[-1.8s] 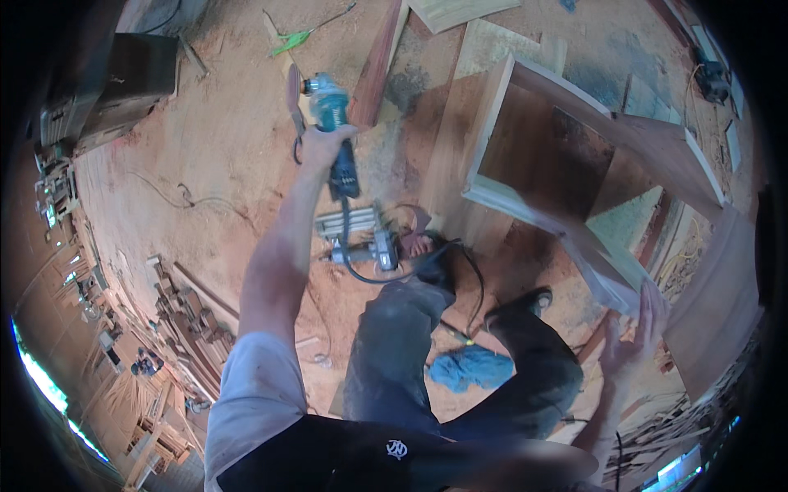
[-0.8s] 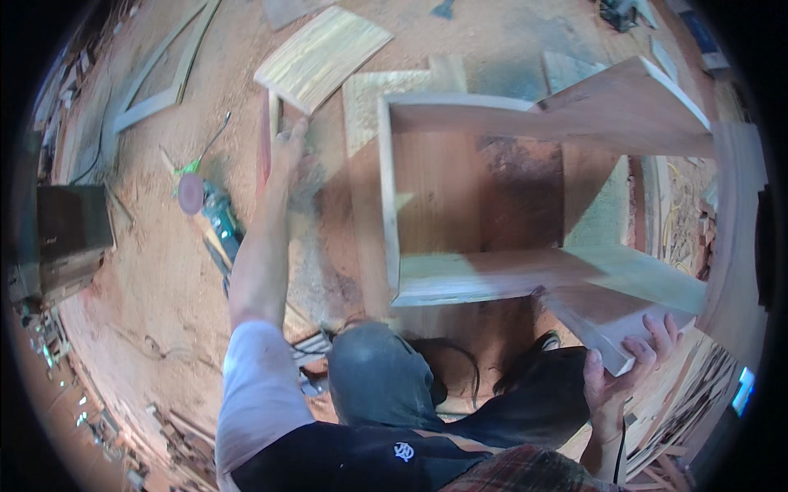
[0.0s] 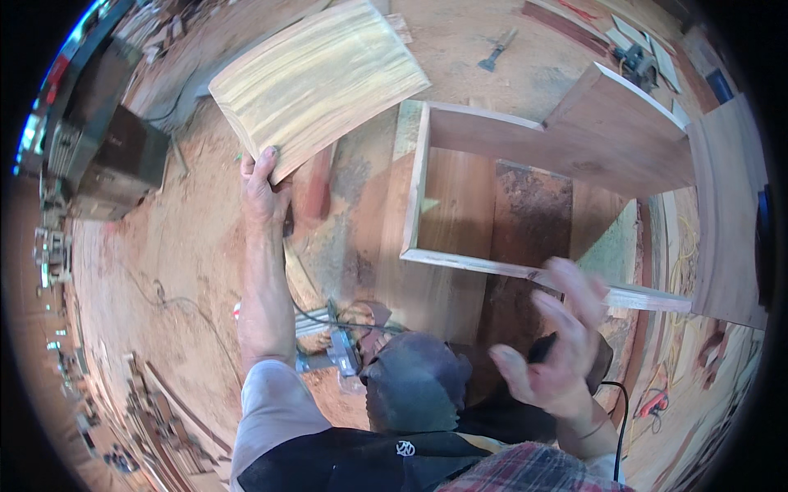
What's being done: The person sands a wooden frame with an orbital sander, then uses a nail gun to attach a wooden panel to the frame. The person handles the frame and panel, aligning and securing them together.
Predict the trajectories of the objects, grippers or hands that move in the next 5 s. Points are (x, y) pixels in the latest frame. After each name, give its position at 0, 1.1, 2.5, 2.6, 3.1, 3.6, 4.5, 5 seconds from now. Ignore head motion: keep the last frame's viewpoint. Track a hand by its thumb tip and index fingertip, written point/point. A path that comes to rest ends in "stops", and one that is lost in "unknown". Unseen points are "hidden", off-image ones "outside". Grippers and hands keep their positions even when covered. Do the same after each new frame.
light rectangular wooden panel: (318, 86) (425, 146) (478, 135) (409, 209) (528, 198) (556, 193) (581, 188) (587, 190)
left hand: (268, 151)/(262, 132) (323, 224)/(317, 200) (299, 46)/(355, 82) (306, 50)/(361, 94) (540, 115)/(517, 132) (587, 137)/(559, 137) (528, 284)/(535, 237) (535, 279)/(531, 251)
right hand: (495, 351)/(539, 293) (486, 194)/(476, 156) (467, 223)/(470, 193) (457, 246)/(465, 206) (497, 405)/(500, 393) (566, 384)/(582, 381) (607, 195)/(593, 167) (614, 189)/(611, 194)

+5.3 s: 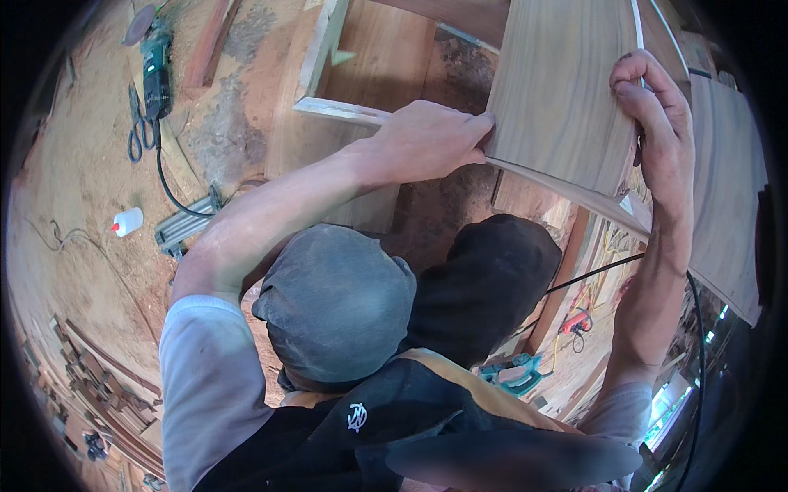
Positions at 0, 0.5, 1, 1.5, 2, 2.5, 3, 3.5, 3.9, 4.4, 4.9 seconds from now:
light rectangular wooden panel: (564, 86) (562, 97) (514, 101) (538, 94) (543, 97) (540, 86) (541, 88) (550, 72) (550, 73) (578, 78) (582, 83)
left hand: (480, 161)/(474, 128) (471, 163)/(479, 123) (458, 156)/(474, 115) (456, 157)/(471, 116) (454, 158)/(470, 121) (457, 163)/(470, 121) (463, 160)/(469, 126) (465, 158)/(488, 100) (465, 157)/(494, 99) (511, 184)/(556, 119) (511, 177)/(556, 118)
right hand: (623, 84)/(617, 90) (608, 73)/(604, 84) (583, 182)/(619, 103) (590, 47)/(574, 26) (616, 64)/(601, 58) (596, 63)/(592, 67) (600, 87)/(591, 86) (593, 102)/(578, 103) (591, 97)/(572, 97) (582, 107)/(590, 124) (581, 132)/(602, 137)

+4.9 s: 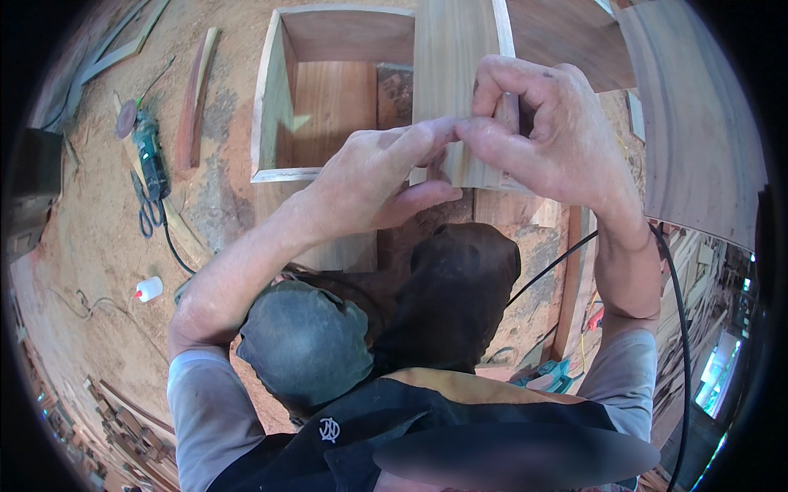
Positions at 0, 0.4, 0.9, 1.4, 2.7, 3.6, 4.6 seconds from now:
light rectangular wooden panel: (456, 80) (456, 83) (462, 101) (477, 85) (458, 58) (461, 75) (466, 97)
blue pneumatic nail gun: (188, 291) (188, 291) (188, 291) (188, 291) (249, 235) (271, 179) (257, 229)
left hand: (443, 194)/(459, 123) (443, 197)/(457, 124) (425, 192)/(424, 150) (211, 233)/(199, 221) (264, 288)/(268, 243) (271, 257)/(293, 186) (269, 262)/(270, 262)
right hand: (469, 128)/(500, 123) (485, 135)/(502, 128) (490, 124)/(515, 122) (537, 99)/(547, 98) (495, 126)/(510, 133) (498, 115)/(518, 121) (502, 107)/(525, 112)

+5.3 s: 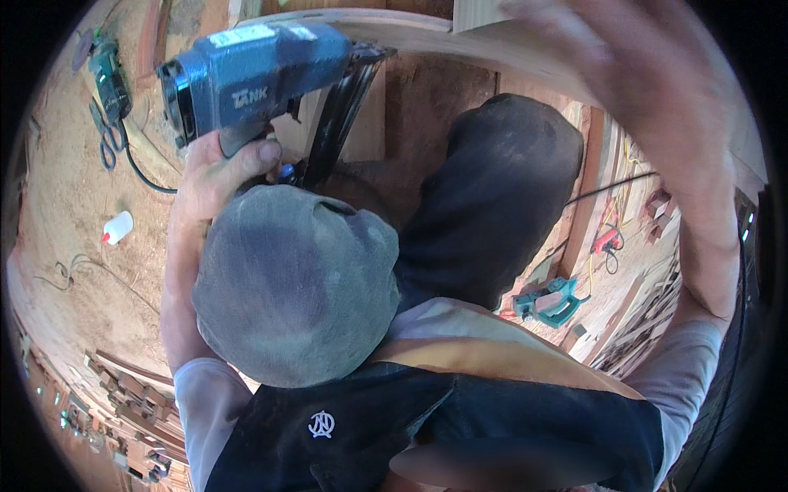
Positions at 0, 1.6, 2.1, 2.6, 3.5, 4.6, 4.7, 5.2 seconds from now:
light rectangular wooden panel: (486, 12) outside outside outside outside outside outside outside
blue pneumatic nail gun: (265, 96) (308, 119) (336, 149) (336, 149) (296, 120) (283, 45) (284, 44) (272, 33)
left hand: (281, 146)/(282, 133) (302, 121)/(306, 120) (449, 35)/(438, 10) (444, 36)/(436, 20) (297, 147)/(276, 138) (310, 67)/(332, 82) (311, 65)/(329, 82) (306, 63)/(345, 64)

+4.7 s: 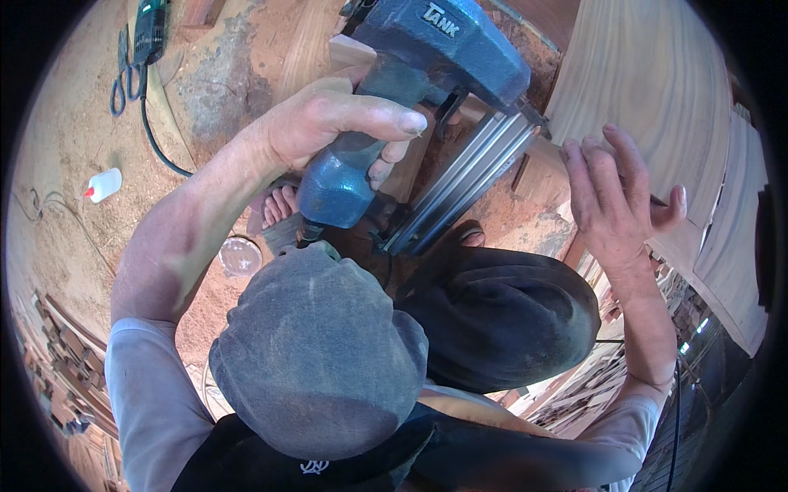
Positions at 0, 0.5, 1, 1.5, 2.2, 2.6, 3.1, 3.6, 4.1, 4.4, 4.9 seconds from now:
light rectangular wooden panel: (643, 89) (644, 90) (639, 116) (641, 111) (637, 117) (638, 110) (635, 108) (646, 86) (648, 69) (648, 69) (603, 75)
blue pneumatic nail gun: (419, 98) (418, 82) (476, 82) (460, 77) (508, 82) (577, 79) (615, 91) hidden hidden (66, 425) hidden
left hand: (412, 120)/(414, 139) (415, 119)/(435, 126) (419, 121)/(450, 121) (411, 134)/(438, 112) (435, 164)/(476, 120) (445, 168)/(505, 107) (456, 168)/(513, 108) (238, 125)/outside (185, 30)/outside (208, 444)/(150, 322) unknown
right hand: (587, 169)/(576, 152) (587, 190)/(580, 172) (632, 201)/(687, 184) (633, 202)/(684, 188) (628, 201)/(678, 184) (630, 198)/(677, 187) (628, 198)/(678, 187) (606, 211)/(661, 220) (556, 282)/(521, 201) (753, 238)/(740, 185) (615, 1)/(638, 9)

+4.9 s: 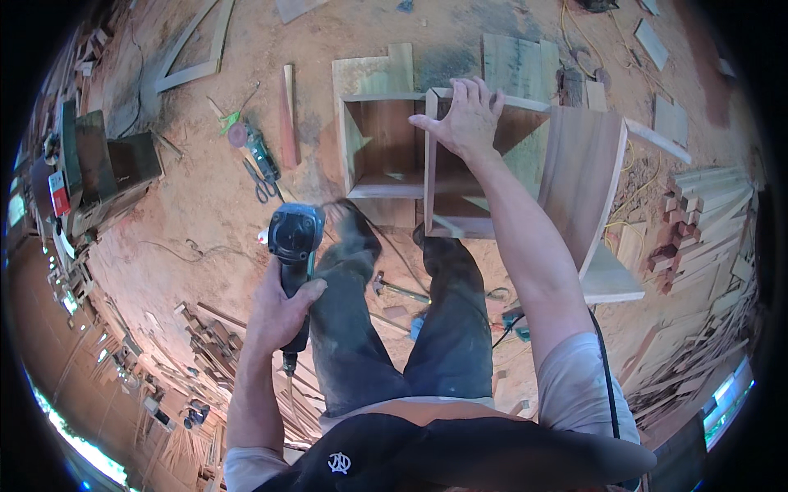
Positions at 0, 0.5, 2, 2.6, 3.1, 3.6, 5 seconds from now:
light rectangular wooden panel: (431, 160) (438, 163) (449, 146) (450, 146) (441, 151) (442, 150) (453, 148)
blue pneumatic nail gun: (294, 252) (351, 124) (381, 126) (379, 124) (382, 81) (369, 89) (383, 123)
left hand: (318, 284)/(299, 256) (365, 134)/(361, 134) (382, 133)/(386, 138) (380, 132)/(385, 138) (389, 81)/(389, 91) (376, 100)/(378, 106) (385, 134)/(391, 139)
right hand: (422, 115)/(454, 86) (443, 124)/(447, 107) (460, 116)/(468, 107) (462, 115)/(472, 107) (457, 116)/(466, 108) (458, 116)/(467, 108) (469, 114)/(477, 106)

